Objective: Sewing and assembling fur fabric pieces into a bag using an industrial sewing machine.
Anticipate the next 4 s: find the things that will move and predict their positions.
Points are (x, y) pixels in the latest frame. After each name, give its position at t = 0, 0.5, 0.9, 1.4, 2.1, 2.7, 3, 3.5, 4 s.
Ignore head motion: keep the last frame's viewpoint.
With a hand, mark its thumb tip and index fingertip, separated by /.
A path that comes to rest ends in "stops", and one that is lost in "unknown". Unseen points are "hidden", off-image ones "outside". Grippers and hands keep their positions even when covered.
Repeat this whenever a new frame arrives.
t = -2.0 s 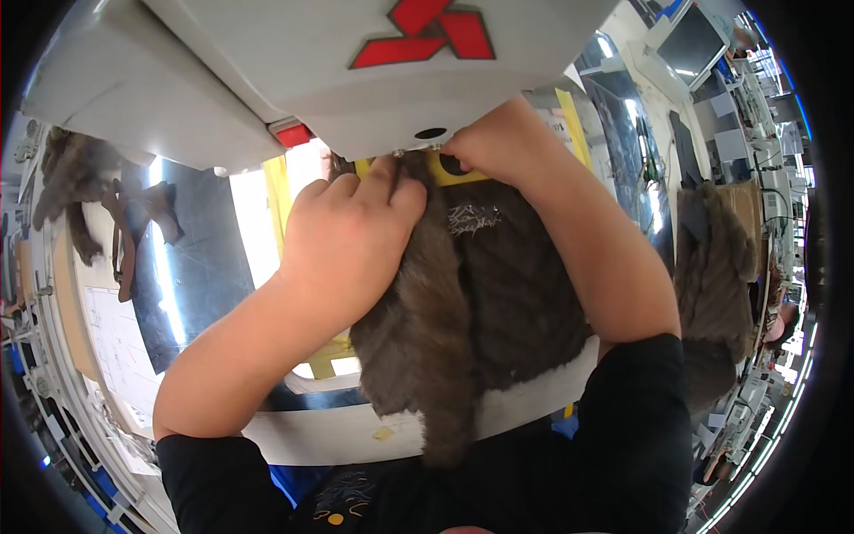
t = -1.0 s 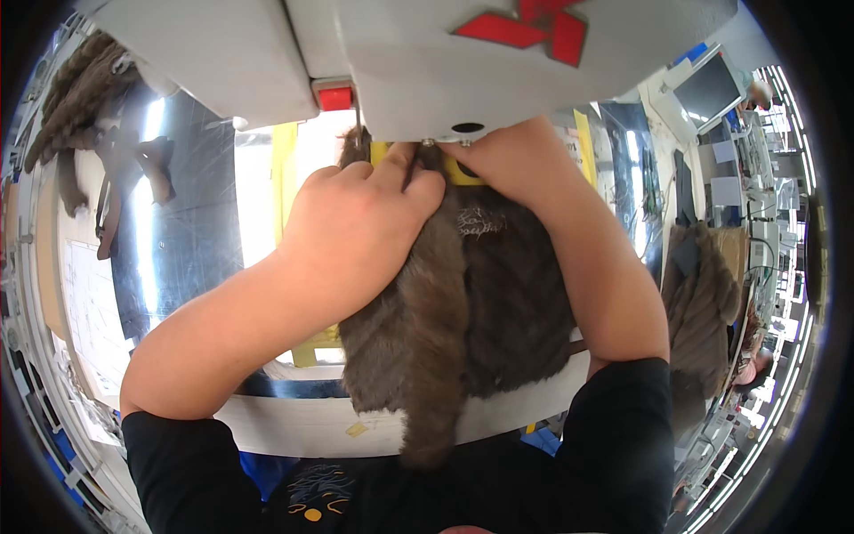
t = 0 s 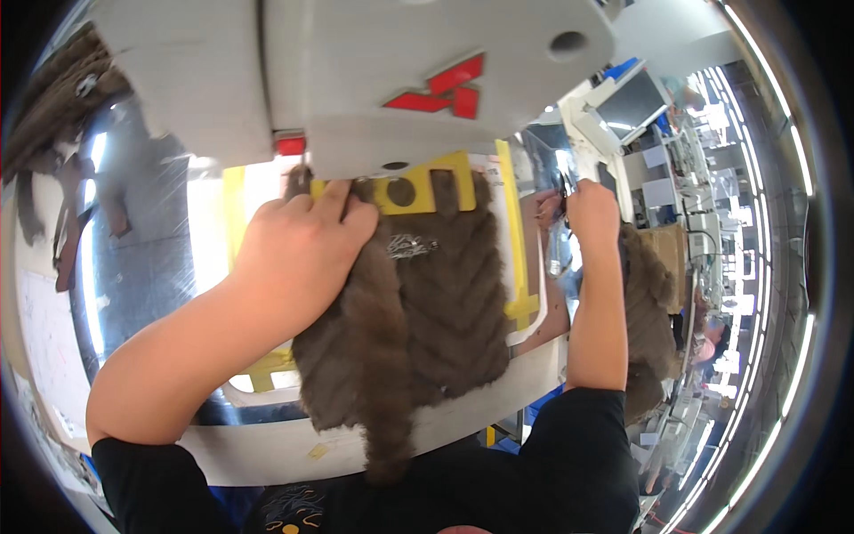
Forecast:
green and black thread snips: (564, 195) (416, 180) (398, 181) (394, 180) (452, 167) (499, 158) stops
left hand: (328, 241)/(346, 216) (334, 242)/(348, 214) (329, 243)/(346, 213) (331, 243)/(348, 213) (328, 243)/(348, 213) (328, 244)/(348, 209) (326, 244)/(344, 207) (316, 258)/(347, 204) (324, 254)/(349, 210)
right hand: (576, 192)/(580, 195) (414, 192)/(416, 178) (397, 183)/(399, 174) (406, 185)/(410, 173) (505, 151)/(512, 138) (403, 219)/(371, 194) (391, 217)/(370, 196) (387, 216)/(373, 207) (395, 218)/(381, 205)

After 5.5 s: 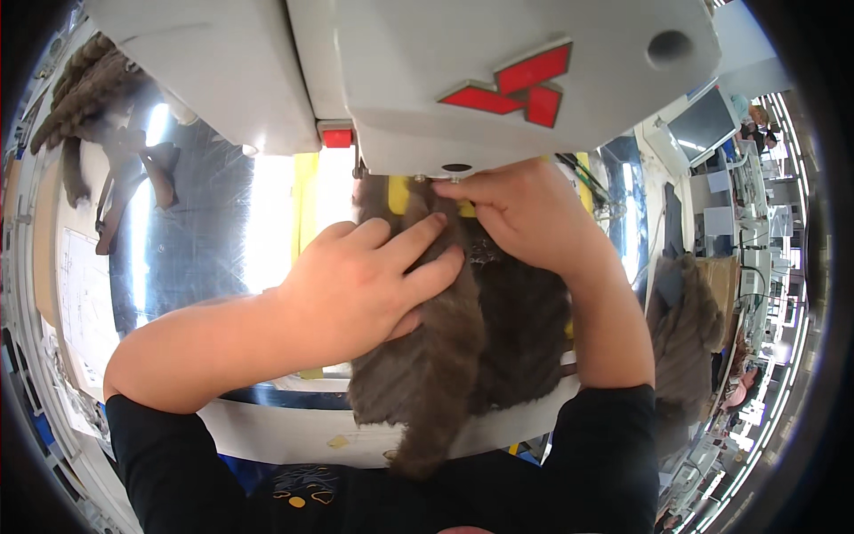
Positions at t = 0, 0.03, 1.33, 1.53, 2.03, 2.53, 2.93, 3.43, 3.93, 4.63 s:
long brown fur strip: (451, 327) (451, 327) (435, 322) (429, 321) (406, 317) (392, 322) (391, 325) (389, 332) (396, 338) (386, 360)
left hand: (391, 315)/(448, 251) (391, 317)/(448, 253) (383, 278)/(439, 209) (372, 276)/(429, 206) (361, 264)/(399, 170) (339, 248)/(386, 157) (337, 249)/(389, 158) (345, 270)/(389, 176) (359, 284)/(403, 191) (353, 327)/(405, 261)
right hand: (482, 197)/(447, 190) (482, 196)/(448, 191) (477, 152)/(454, 146) (468, 154)/(452, 146) (478, 169)/(448, 158) (455, 212)/(418, 194) (451, 213)/(422, 202) (446, 240)/(418, 217) (460, 253)/(435, 236) (438, 244)/(410, 228)

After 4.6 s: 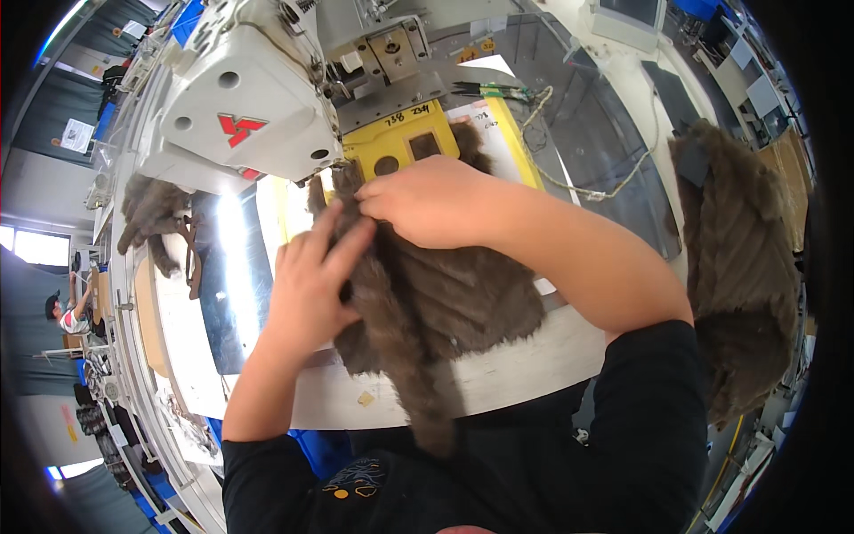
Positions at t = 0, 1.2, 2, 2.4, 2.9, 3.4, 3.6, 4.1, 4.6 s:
long brown fur strip: (384, 318) (272, 332) (347, 337) (366, 339) (370, 344) (373, 341) (373, 341) (369, 337) (356, 341)
left hand: (356, 297)/(367, 234) (235, 460)/(198, 446) (368, 472)/(359, 449) (384, 370)/(365, 322) (410, 426)/(398, 373) (415, 447)/(405, 400) (416, 451)/(408, 406) (416, 450)/(399, 401) (404, 442)/(380, 390)
right hand: (395, 214)/(378, 212) (472, 205)/(440, 191) (363, 404)/(394, 419) (383, 408)/(407, 422) (407, 454)/(446, 457) (416, 464)/(452, 459) (415, 468)/(455, 455) (419, 464)/(460, 450) (453, 443)/(485, 423)

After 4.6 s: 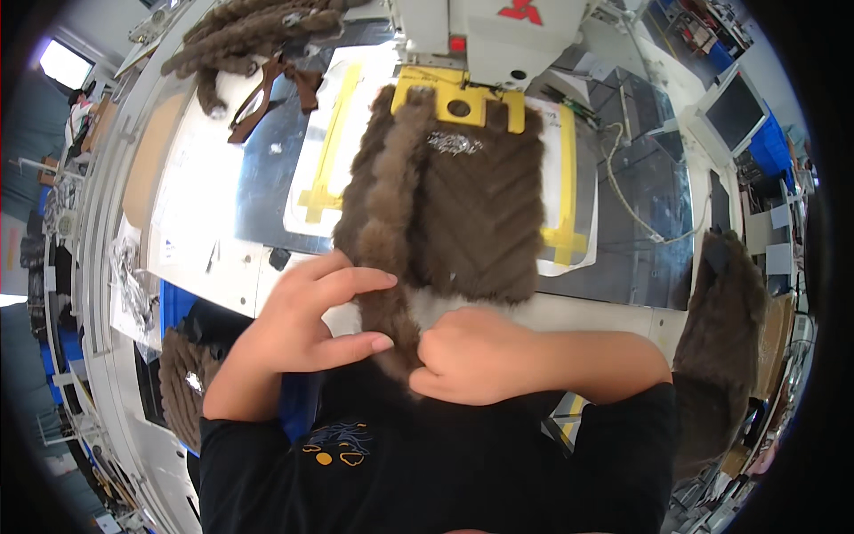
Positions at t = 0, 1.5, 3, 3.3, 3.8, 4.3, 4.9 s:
long brown fur strip: (386, 234) (504, 170) (483, 147) (454, 144) (449, 149) (463, 147) (508, 186)
left hand: (386, 354)/(394, 286) (503, 242)/(504, 215) (498, 231)/(513, 210) (498, 237)/(529, 204) (494, 245)/(513, 224) (493, 234)/(522, 220) (528, 213)/(546, 171)
right hand: (425, 377)/(459, 372) (563, 263)/(563, 220) (574, 241)/(575, 197) (553, 249)/(570, 217) (558, 270)/(581, 214) (526, 256)/(540, 211) (556, 177)/(564, 163)

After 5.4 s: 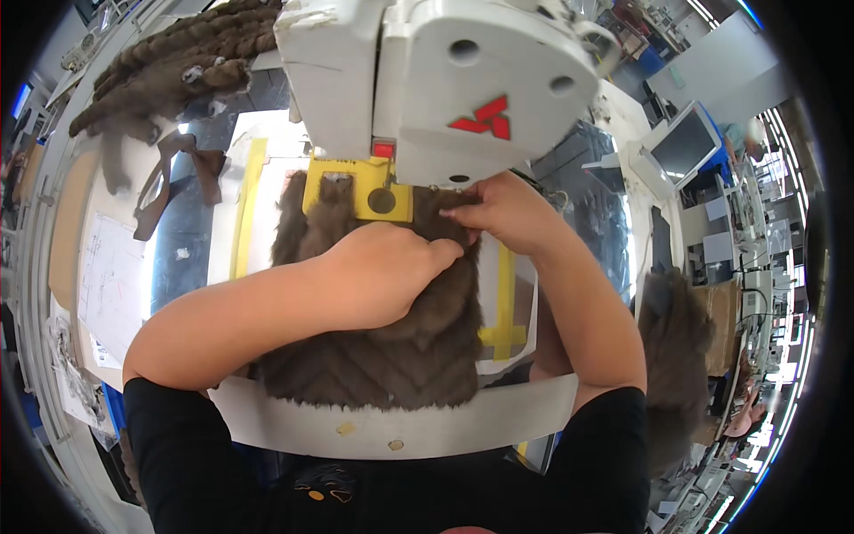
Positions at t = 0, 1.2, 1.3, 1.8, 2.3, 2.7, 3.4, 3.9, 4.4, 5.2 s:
long brown fur strip: (424, 314) (413, 308) (411, 310) (414, 307) (418, 303) (414, 299) (414, 308) (418, 308) (421, 305) (420, 301)
left hand: (409, 283)/(443, 257) (407, 248)/(430, 215) (404, 245)/(429, 209) (401, 246)/(425, 212) (396, 251)/(424, 218) (395, 239)/(423, 207) (397, 246)/(422, 210) (399, 247)/(426, 212) (402, 248)/(421, 218) (406, 242)/(419, 222)
right hand: (445, 222)/(442, 209) (449, 197)/(451, 173) (449, 195)/(451, 172) (447, 190)/(453, 168) (441, 190)/(444, 169) (448, 197)/(447, 170) (447, 194)/(449, 173) (455, 197)/(453, 178) (474, 232)/(447, 214) (467, 229)/(441, 208)

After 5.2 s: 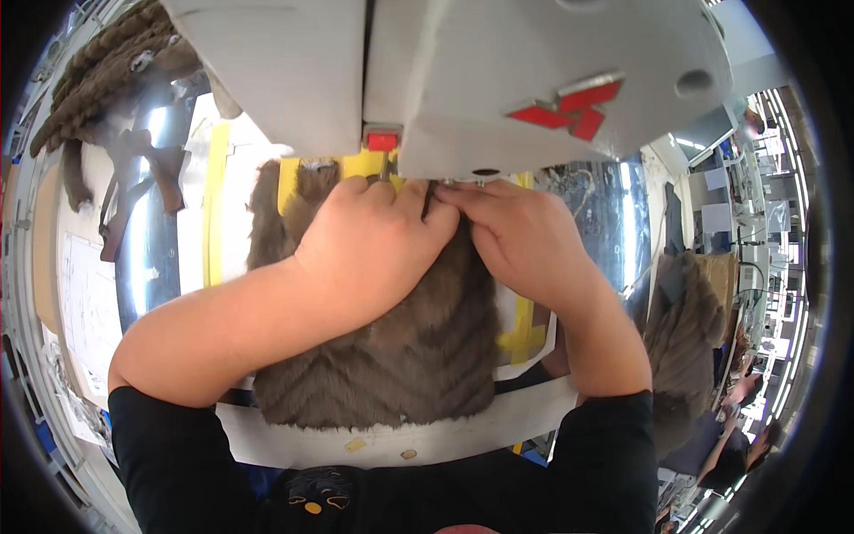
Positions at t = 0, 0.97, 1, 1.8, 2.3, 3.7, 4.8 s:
long brown fur strip: (427, 307) (427, 305) (427, 305) (421, 310) (340, 224) (329, 208) (383, 300)
left hand: (406, 237)/(420, 213) (402, 243)/(417, 212) (402, 242)/(418, 212) (402, 245)/(427, 206) (417, 283)/(447, 232) (390, 256)/(422, 194) (376, 231)/(399, 205)
right hand: (479, 220)/(447, 194) (472, 216)/(451, 195) (473, 216)/(451, 195) (486, 207)/(449, 189) (501, 199)/(461, 184) (491, 165)/(483, 146) (467, 217)/(432, 198)

